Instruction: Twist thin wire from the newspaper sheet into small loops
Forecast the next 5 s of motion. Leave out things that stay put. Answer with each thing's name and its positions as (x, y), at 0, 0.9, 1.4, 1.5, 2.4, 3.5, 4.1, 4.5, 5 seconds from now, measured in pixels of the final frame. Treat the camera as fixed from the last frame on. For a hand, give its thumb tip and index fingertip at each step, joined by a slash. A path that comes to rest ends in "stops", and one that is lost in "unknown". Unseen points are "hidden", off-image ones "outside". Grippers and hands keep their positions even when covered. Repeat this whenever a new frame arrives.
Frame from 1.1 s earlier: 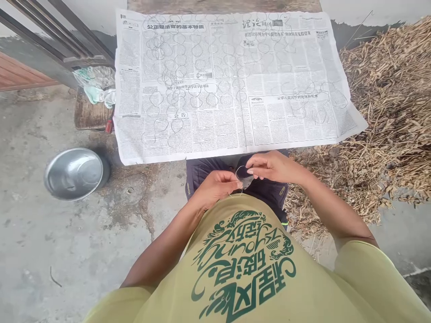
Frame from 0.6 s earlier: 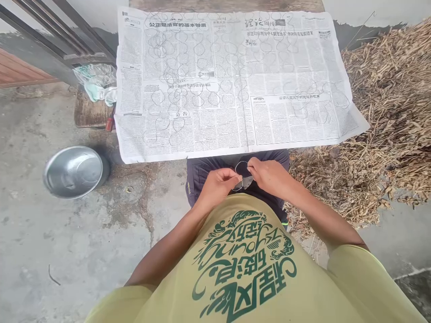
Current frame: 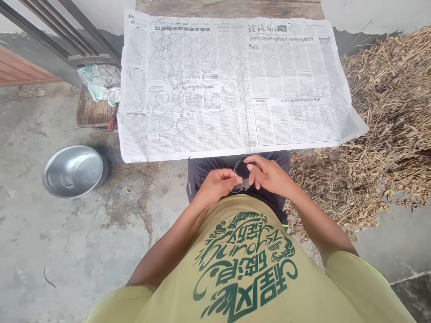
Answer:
left hand: (245, 179)/(237, 184) (247, 187)/(240, 189) (249, 187)/(241, 190) (250, 186)/(242, 189) (240, 172)/(243, 172) (244, 183)/(238, 189) (242, 178)/(241, 174) (241, 174)/(241, 173) (236, 172)/(236, 178)
right hand: (247, 168)/(243, 165) (248, 185)/(258, 186) (248, 183)/(256, 186) (247, 182)/(255, 185) (249, 170)/(251, 174) (241, 168)/(238, 175) (239, 160)/(237, 169) (239, 160)/(241, 169) (239, 167)/(245, 179)

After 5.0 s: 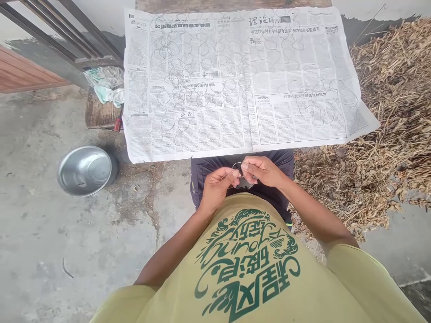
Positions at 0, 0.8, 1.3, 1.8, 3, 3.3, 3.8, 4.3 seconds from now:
thin wire piece: (238, 169) (238, 166) (231, 166) (200, 161) (200, 135) (200, 128) stops
left hand: (239, 171)/(238, 177) (227, 166)/(233, 166) (219, 158)/(224, 160) (186, 145)/(191, 152) (208, 135)/(212, 136) (220, 154)/(225, 154) (219, 158)/(224, 158) (243, 154)/(245, 152)
right hand: (241, 166)/(248, 177) (248, 164)/(247, 173) (233, 178)/(238, 187) (215, 183)/(221, 192) (297, 141)/(294, 151) (313, 120)/(309, 123) (309, 120)/(308, 123) (315, 118)/(311, 127)

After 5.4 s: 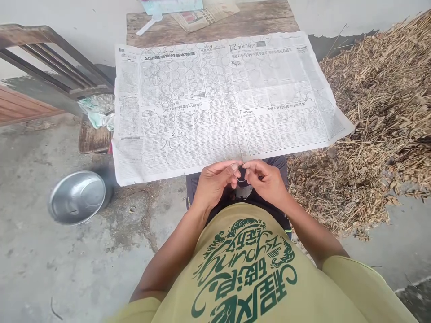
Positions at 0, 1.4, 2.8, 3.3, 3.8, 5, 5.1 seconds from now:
thin wire piece: (242, 174) (240, 179) (240, 183) (242, 181) (243, 172) (249, 180) (249, 184)
left hand: (241, 165)/(242, 163) (237, 177)/(236, 181) (241, 178)/(239, 181) (241, 176)/(237, 172) (243, 181)/(243, 178) (248, 186)/(245, 191) (248, 188)/(245, 192)
right hand: (246, 172)/(242, 171) (246, 178)/(235, 173) (242, 180)/(241, 183) (246, 177)/(245, 182) (245, 176)/(245, 181) (255, 178)/(249, 168) (250, 179)/(246, 174)

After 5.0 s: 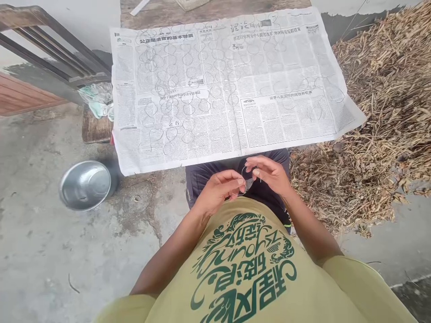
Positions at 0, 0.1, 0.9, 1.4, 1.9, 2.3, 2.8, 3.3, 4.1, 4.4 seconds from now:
thin wire piece: (247, 174) (247, 178) (244, 188) (245, 187) (243, 191) (245, 193) (245, 191) (244, 191) (245, 188) (246, 180)
left hand: (246, 180)/(243, 185) (246, 182)/(243, 186) (248, 193)/(240, 195) (247, 193)/(238, 194) (246, 198)/(238, 199) (248, 200)/(240, 200) (244, 197)/(236, 195) (242, 203)/(237, 203) (240, 196)/(234, 195) (243, 190)/(237, 191)
right hand: (254, 172)/(248, 161) (249, 173)/(245, 168) (252, 179)/(248, 184) (259, 175)/(252, 181) (260, 175)/(256, 187) (253, 172)/(254, 188) (260, 173)/(259, 184) (254, 177)/(261, 192) (261, 168)/(263, 179) (258, 162)/(256, 173)

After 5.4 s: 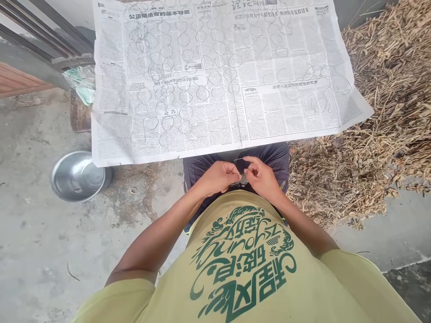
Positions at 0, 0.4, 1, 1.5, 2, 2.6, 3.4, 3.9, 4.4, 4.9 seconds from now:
thin wire piece: (240, 171) (242, 173) (237, 166) (237, 167) (232, 174) (234, 172) (231, 176) (234, 171) (236, 169) (228, 164)
left hand: (242, 178)/(238, 180) (244, 178)/(240, 179) (243, 171)/(242, 168) (233, 163)/(235, 160) (228, 171)/(235, 171) (228, 169)/(231, 171) (230, 167)/(230, 170) (229, 166)/(229, 166) (231, 163)/(231, 160) (234, 167)/(233, 171)
right hand: (244, 171)/(240, 161) (245, 165)/(239, 164) (253, 157)/(248, 155) (240, 167)/(237, 170) (235, 176)/(233, 177) (233, 175)/(236, 176) (235, 179)/(231, 178) (238, 174)/(235, 175) (241, 171)/(241, 169) (239, 165)/(239, 163)

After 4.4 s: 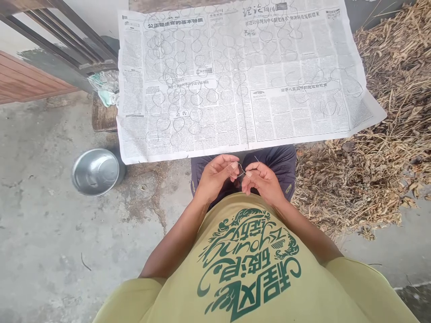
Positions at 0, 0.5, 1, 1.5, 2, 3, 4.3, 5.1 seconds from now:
thin wire piece: (242, 170) (235, 165) (238, 165) (235, 163) (240, 166) (236, 166) (239, 169) (239, 161)
left hand: (238, 164)/(238, 161) (241, 168)/(240, 172) (247, 172)/(244, 176) (243, 166)/(242, 170) (250, 172)/(247, 174) (244, 170)/(243, 171) (242, 170)/(242, 170) (243, 169)/(244, 165)
right hand: (248, 172)/(248, 171) (245, 166)/(246, 164) (250, 171)/(239, 164) (249, 169)/(243, 165) (252, 173)/(241, 168) (248, 168)/(245, 170) (246, 169)/(247, 176) (249, 167)/(250, 167)

